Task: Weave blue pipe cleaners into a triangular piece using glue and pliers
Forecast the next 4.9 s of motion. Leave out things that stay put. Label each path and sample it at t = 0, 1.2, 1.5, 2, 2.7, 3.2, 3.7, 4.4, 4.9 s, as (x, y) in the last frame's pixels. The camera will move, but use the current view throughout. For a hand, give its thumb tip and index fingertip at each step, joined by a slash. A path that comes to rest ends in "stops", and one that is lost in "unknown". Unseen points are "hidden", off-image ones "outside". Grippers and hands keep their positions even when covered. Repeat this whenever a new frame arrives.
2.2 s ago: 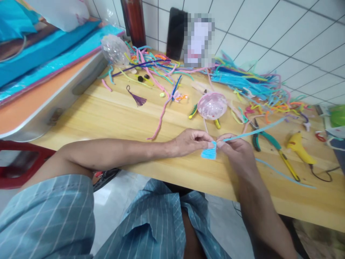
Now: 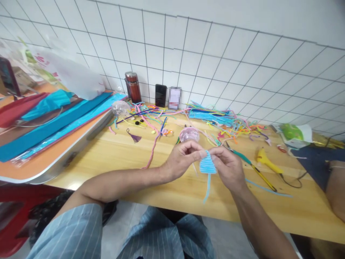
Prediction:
blue woven pipe cleaner triangle: (208, 165) (202, 163) (201, 163) (214, 162) (219, 179) (207, 175) (205, 177) (181, 169) (181, 170)
green-handled needle-nose pliers: (237, 153) (237, 153) (237, 153) (237, 153) (237, 153) (237, 153) (237, 153) (232, 152) (244, 154)
light blue pipe cleaner length: (208, 188) (205, 178) (205, 178) (223, 165) (240, 165) (220, 153) (217, 155) (185, 149) (181, 147)
left hand: (211, 154)/(203, 155) (205, 154)/(201, 156) (204, 154)/(200, 157) (209, 154)/(205, 170) (215, 182)/(207, 191) (213, 181)/(203, 178) (212, 179)/(209, 169) (183, 164)/(182, 163) (183, 166)/(178, 166)
right hand: (209, 155)/(206, 155) (199, 159)/(204, 155) (200, 159)/(202, 154) (214, 163)/(212, 158) (222, 174)/(222, 170) (206, 172)/(209, 166) (204, 172)/(207, 166) (225, 157)/(237, 152) (240, 155)/(245, 157)

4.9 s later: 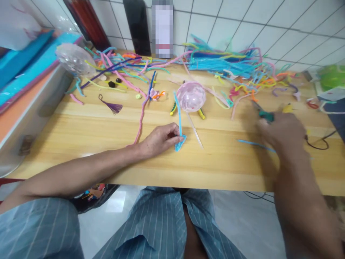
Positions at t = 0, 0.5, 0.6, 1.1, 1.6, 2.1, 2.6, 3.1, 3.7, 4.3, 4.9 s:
green-handled needle-nose pliers: (265, 115) (275, 134) (246, 144) (203, 155) (203, 154) (194, 152) (190, 151) (190, 152) (197, 149) (220, 136) (234, 140)
light blue pipe cleaner length: (179, 114) (175, 113) (175, 114) (173, 113) (175, 113) (176, 113) (176, 114) (177, 114) (174, 113) (180, 120) (216, 116)
left hand: (183, 138)/(177, 139) (183, 139)/(177, 139) (182, 138)/(177, 139) (182, 138)/(176, 140) (182, 138)/(176, 140) (183, 139)/(177, 141) (183, 139)/(177, 142) (184, 139)/(178, 143) (184, 139)/(177, 142) (179, 149)/(181, 145) (179, 146)/(181, 136)
right hand: (259, 117)/(264, 118) (275, 136)/(252, 135) (236, 152)/(237, 146) (203, 163)/(200, 150) (203, 162)/(201, 148) (195, 157)/(194, 143) (189, 156)/(191, 144) (189, 156)/(194, 152) (200, 154)/(195, 138) (212, 139)/(212, 129) (196, 131)/(197, 130)

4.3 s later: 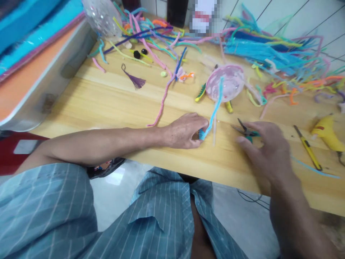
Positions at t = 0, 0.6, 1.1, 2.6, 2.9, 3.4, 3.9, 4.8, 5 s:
blue woven pipe cleaner triangle: (202, 135) (210, 128) (207, 130) (202, 138) (203, 133) (206, 134) (209, 130) stops
green-handled needle-nose pliers: (249, 134) (277, 140) stops
light blue pipe cleaner length: (217, 106) (267, 110) (278, 117) (263, 124) (303, 106) (264, 106) stops
left hand: (199, 139)/(202, 136) (202, 135)/(207, 126) (210, 129)/(207, 129) (211, 128)/(204, 132) (210, 121)/(203, 127) (214, 122)/(207, 126) (215, 127)/(206, 126) (206, 130)/(202, 128) (207, 127)/(203, 127)
right hand: (237, 135)/(239, 124) (224, 123)/(225, 122) (223, 121)/(226, 121) (236, 121)/(238, 129) (278, 105)/(273, 114) (209, 128)/(210, 125) (212, 125)/(208, 125) (203, 130)/(206, 128) (205, 129)/(208, 126)

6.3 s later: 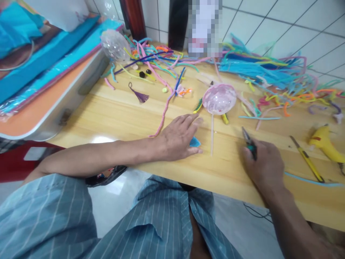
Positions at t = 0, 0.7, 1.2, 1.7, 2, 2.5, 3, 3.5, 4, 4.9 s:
blue woven pipe cleaner triangle: (195, 142) (193, 141) (192, 140) (190, 139) (192, 139) (197, 134) (198, 133) stops
green-handled needle-nose pliers: (251, 145) (236, 135) (237, 139) (235, 142) (229, 141) (233, 150) (231, 143) (218, 134) (229, 125) (219, 131)
left hand: (198, 149)/(202, 121) (192, 147)/(195, 130) (192, 131)/(191, 131) (192, 152)/(194, 135) (194, 152)/(192, 135) (192, 159)/(195, 144) (195, 164)/(201, 142) stops
right hand: (245, 148)/(249, 139) (233, 143)/(238, 130) (240, 144)/(239, 133) (237, 149)/(240, 154) (241, 150)/(240, 139) (238, 156)/(240, 156) (228, 151)/(235, 159) (218, 142)/(228, 153) (219, 135)/(227, 145) (219, 139)/(226, 149)

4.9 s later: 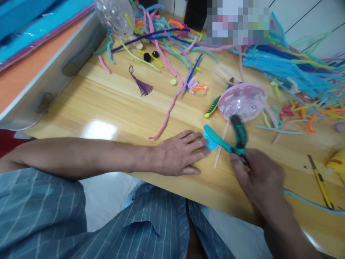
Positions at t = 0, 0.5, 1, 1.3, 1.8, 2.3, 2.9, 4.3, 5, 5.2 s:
blue woven pipe cleaner triangle: (211, 142) (211, 141) (212, 141) (212, 141) (210, 146) (210, 146) (212, 151) (271, 142) (326, 123) (325, 123)
green-handled needle-nose pliers: (234, 144) (247, 148) (255, 158) (260, 162) (241, 163) (236, 166) (326, 154) hidden hidden hidden
left hand: (200, 175)/(209, 150) (199, 175)/(209, 151) (199, 175)/(209, 151) (200, 174)/(210, 151) (196, 149)/(202, 139) (195, 147)/(205, 135) (210, 157)/(213, 138) (248, 159)/(249, 150) (268, 143)/(284, 143) (272, 139)/(285, 142)
right hand: (233, 154)/(239, 167) (238, 158)/(242, 169) (242, 166)/(246, 179) (243, 167)/(248, 181) (236, 170)/(241, 183) (237, 175)/(242, 188) (297, 153)/(303, 165) (257, 153)/(258, 144) (294, 138)/(320, 121) (282, 143)/(300, 135)

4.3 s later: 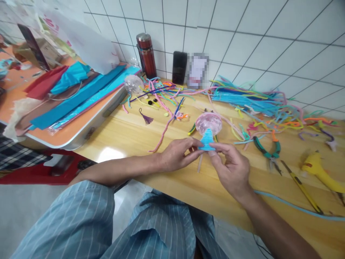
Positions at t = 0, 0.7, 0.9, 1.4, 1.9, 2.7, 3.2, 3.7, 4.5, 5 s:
blue woven pipe cleaner triangle: (208, 142) (218, 129) (219, 129) (225, 128) (236, 123) (230, 117) (234, 119) (238, 122) (233, 123) (231, 124)
left hand: (202, 154)/(202, 149) (204, 142)/(210, 141) (206, 140)/(211, 140) (214, 141)/(217, 141) (226, 136)/(225, 133) (221, 131)/(222, 130) (222, 131)/(224, 131) (231, 134)/(219, 131) (228, 130)/(216, 128) (223, 133)/(219, 130)
right hand: (210, 152)/(208, 146) (219, 139)/(225, 129) (219, 143)/(221, 137) (222, 144)/(224, 140) (230, 138)/(234, 136) (227, 132)/(230, 130) (232, 130)/(231, 137) (229, 133)/(231, 140) (226, 132)/(227, 141) (225, 132)/(227, 142)

